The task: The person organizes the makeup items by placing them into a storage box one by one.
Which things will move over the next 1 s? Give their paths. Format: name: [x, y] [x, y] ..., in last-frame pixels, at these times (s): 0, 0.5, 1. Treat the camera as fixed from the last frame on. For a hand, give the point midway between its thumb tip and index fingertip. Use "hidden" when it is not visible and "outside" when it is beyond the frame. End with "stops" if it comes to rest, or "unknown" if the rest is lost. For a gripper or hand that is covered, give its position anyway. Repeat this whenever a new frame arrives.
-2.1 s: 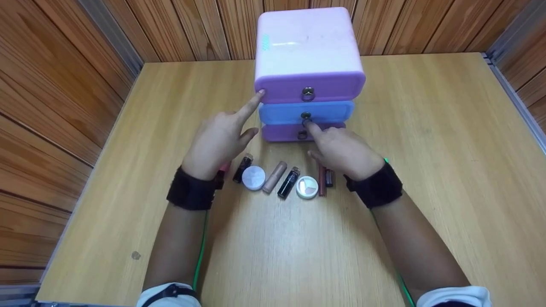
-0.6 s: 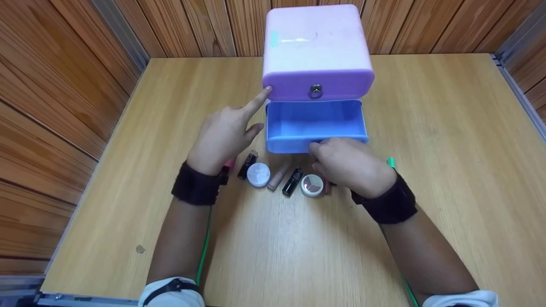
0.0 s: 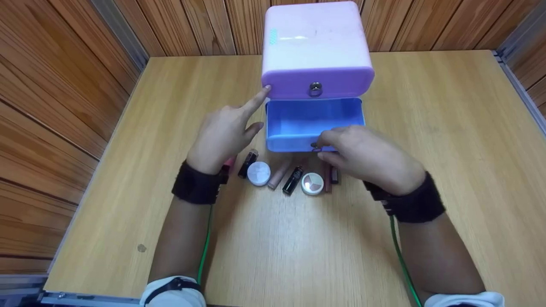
right hand: [323, 154] [385, 110] [383, 125]

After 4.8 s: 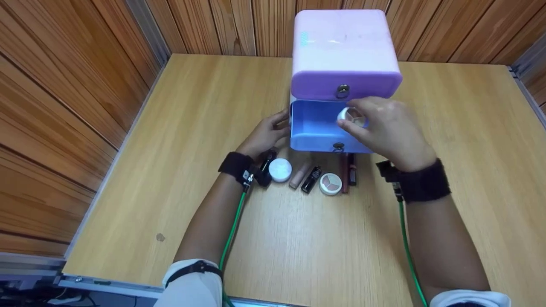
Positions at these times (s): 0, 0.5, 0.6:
round eyeshadow pot: [352, 119] [314, 116] [312, 119]
right hand: [346, 117] [312, 118] [309, 120]

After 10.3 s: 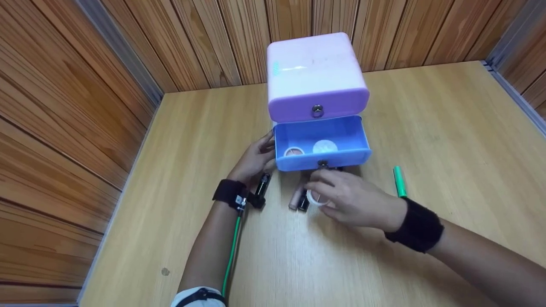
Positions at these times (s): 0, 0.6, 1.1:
round eyeshadow pot: [318, 195] [340, 139] [345, 135]
right hand: [318, 198] [336, 142] [342, 135]

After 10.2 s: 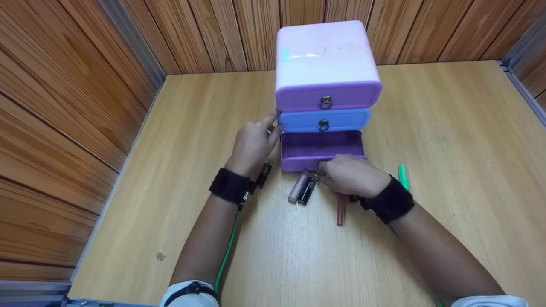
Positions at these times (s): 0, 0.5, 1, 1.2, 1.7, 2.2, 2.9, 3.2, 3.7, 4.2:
red lip pencil with silver cap: [341, 207] [341, 207] [341, 207] [341, 207] [347, 209] [350, 207] [350, 202] [351, 190] [329, 169] [309, 154]
right hand: [327, 181] [336, 175] [390, 147] [391, 150] [351, 208] [348, 222] [368, 214] [363, 196] [341, 174] [317, 154]

